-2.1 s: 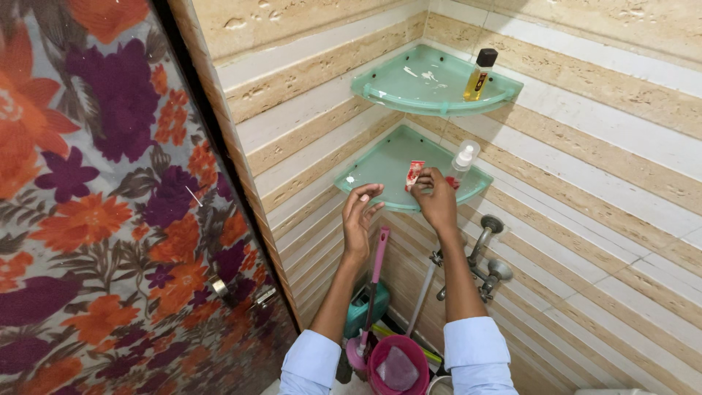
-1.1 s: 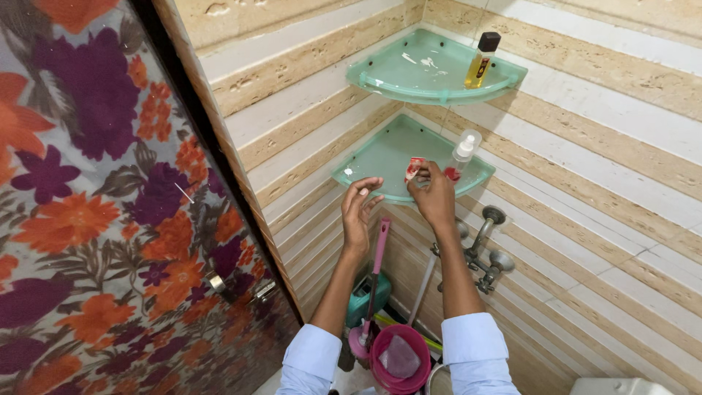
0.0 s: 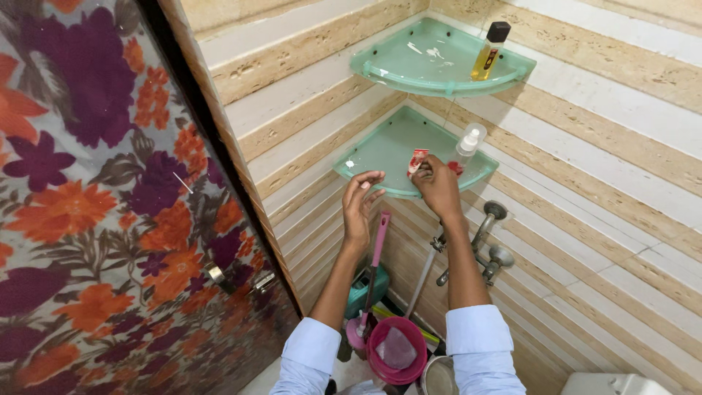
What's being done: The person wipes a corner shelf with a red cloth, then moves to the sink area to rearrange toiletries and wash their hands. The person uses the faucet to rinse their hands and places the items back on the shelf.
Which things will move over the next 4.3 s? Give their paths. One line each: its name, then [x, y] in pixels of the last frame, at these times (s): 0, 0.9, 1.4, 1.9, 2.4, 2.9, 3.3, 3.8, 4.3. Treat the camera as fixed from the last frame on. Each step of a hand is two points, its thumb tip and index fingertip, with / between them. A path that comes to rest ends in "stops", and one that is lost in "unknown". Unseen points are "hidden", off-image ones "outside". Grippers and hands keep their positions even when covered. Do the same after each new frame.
small red and white toothpaste tube: [417, 161] [414, 165] [411, 160] [413, 173] [422, 168] [425, 162] [422, 160] [396, 152] [396, 152]
left hand: [366, 182]/[377, 174] [362, 184]/[374, 175] [360, 182]/[370, 174] [360, 183]/[371, 173] [361, 185]/[372, 175] [365, 186]/[375, 177] [368, 185]/[379, 175] [376, 183]/[387, 173] [388, 125]/[406, 103]
right hand: [413, 174]/[415, 162] [407, 178]/[415, 166] [405, 173]/[411, 158] [403, 174]/[414, 156] [411, 180]/[424, 163] [407, 177]/[433, 156] [408, 176]/[423, 163] [433, 165]/[439, 154] [513, 90]/[516, 81]

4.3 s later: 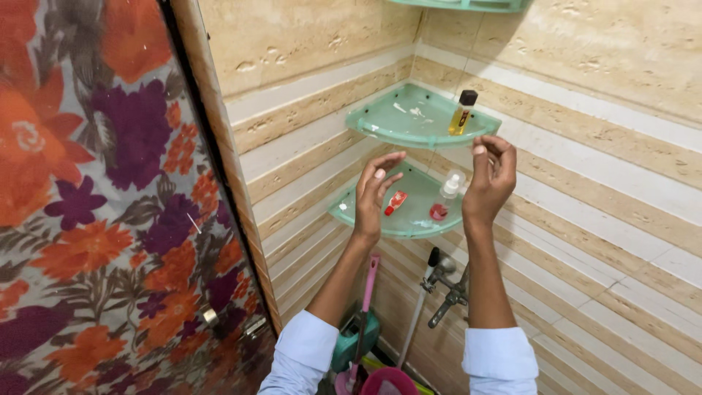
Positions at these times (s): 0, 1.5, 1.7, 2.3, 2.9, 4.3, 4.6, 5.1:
small yellow oil bottle with black cap: [462, 113] [355, 193] [355, 192] [366, 192] stops
left hand: [381, 172]/[395, 155] [322, 211]/[333, 196] [323, 215]/[334, 200] [333, 212]/[346, 199] [343, 250]/[353, 232] [371, 324]/[382, 280] [368, 329]/[387, 281] [343, 321]/[361, 282]
right hand: [481, 147]/[483, 140] [350, 203]/[366, 192] [351, 204]/[365, 195] [361, 197]/[379, 185] [418, 245]/[416, 231] [483, 321]/[465, 268] [498, 337]/[489, 273] [466, 329]/[460, 280]

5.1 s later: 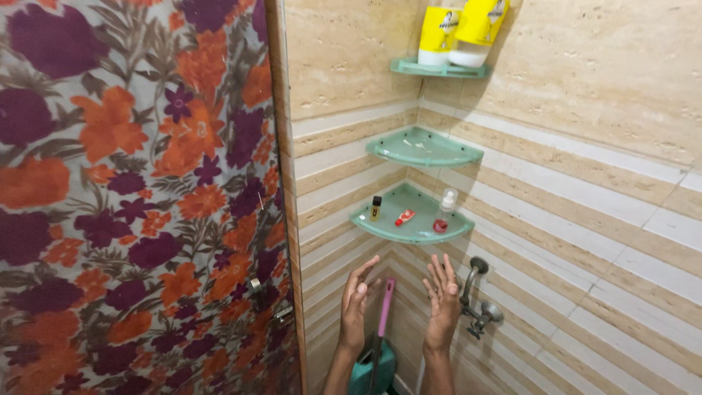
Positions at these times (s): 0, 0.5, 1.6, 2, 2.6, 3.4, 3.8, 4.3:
left hand: [362, 284]/[373, 260] [371, 290]/[381, 269] [493, 272]/[502, 263] [515, 266]/[530, 262] [578, 320]/[603, 326] outside outside outside
right hand: [454, 284]/[447, 258] [453, 290]/[446, 269] [593, 302]/[585, 292] [619, 321]/[628, 321] outside outside outside unknown

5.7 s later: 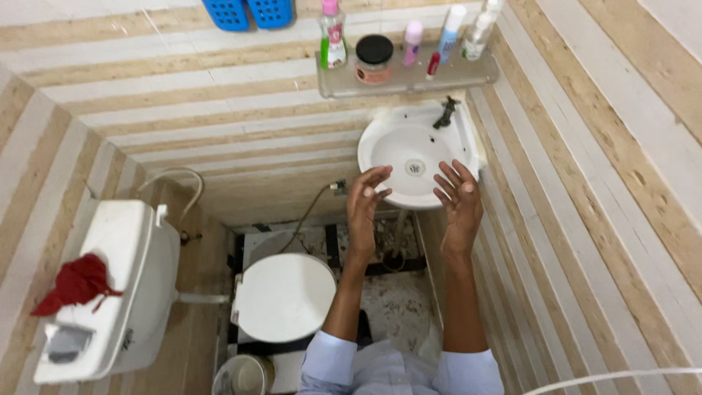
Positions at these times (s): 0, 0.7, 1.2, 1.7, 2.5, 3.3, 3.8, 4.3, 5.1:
red lip balm stick: [433, 66] [433, 66] [433, 66] [433, 66] [396, 64] [337, 73] stops
left hand: [370, 186]/[381, 168] [344, 141]/[353, 126] [369, 111]/[370, 99] [367, 91]/[368, 78] [326, 87]/[328, 73] [290, 96]/[294, 83] [293, 93]/[298, 79] [319, 82]/[324, 68] [322, 70]/[327, 54]
right hand: [467, 186]/[456, 164] [434, 124]/[428, 115] [454, 84]/[451, 77] [438, 65]/[451, 53] [390, 64]/[400, 55] [331, 70]/[339, 59] [331, 63]/[341, 52] [368, 65]/[386, 40] [349, 48]/[385, 14]

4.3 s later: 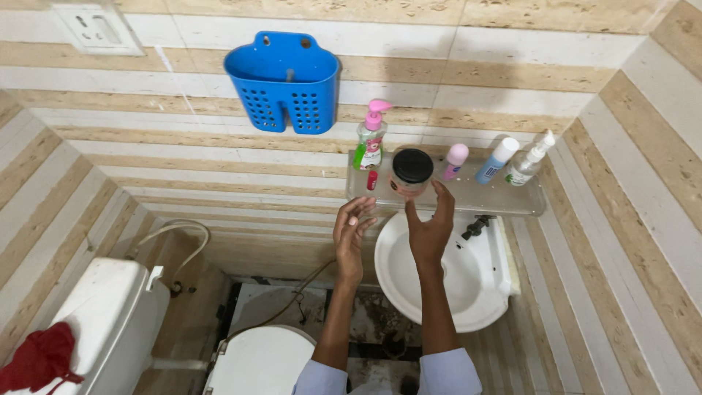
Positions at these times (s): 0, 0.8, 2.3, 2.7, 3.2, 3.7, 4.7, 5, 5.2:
peach jar with black lid: [410, 173] [412, 173] [536, 188] stops
clear bottle with white pump: [529, 162] [529, 162] [529, 162] [529, 162] [543, 153] [547, 154] [535, 140] [464, 148] [428, 154]
left hand: [354, 218]/[363, 198] [360, 208]/[369, 187] [448, 217]/[455, 199] [448, 212]/[455, 193] [456, 194]/[463, 176] [469, 170]/[477, 152] [437, 189]/[443, 171] [409, 199]/[415, 180] [392, 205]/[396, 185]
right hand: [410, 201]/[434, 182] [392, 181]/[437, 158] [518, 198]/[571, 187] [530, 183]/[569, 174] [553, 158]/[570, 148] [551, 152]/[567, 143] [556, 141]/[580, 128] [481, 150]/[499, 135] [437, 157]/[449, 141]

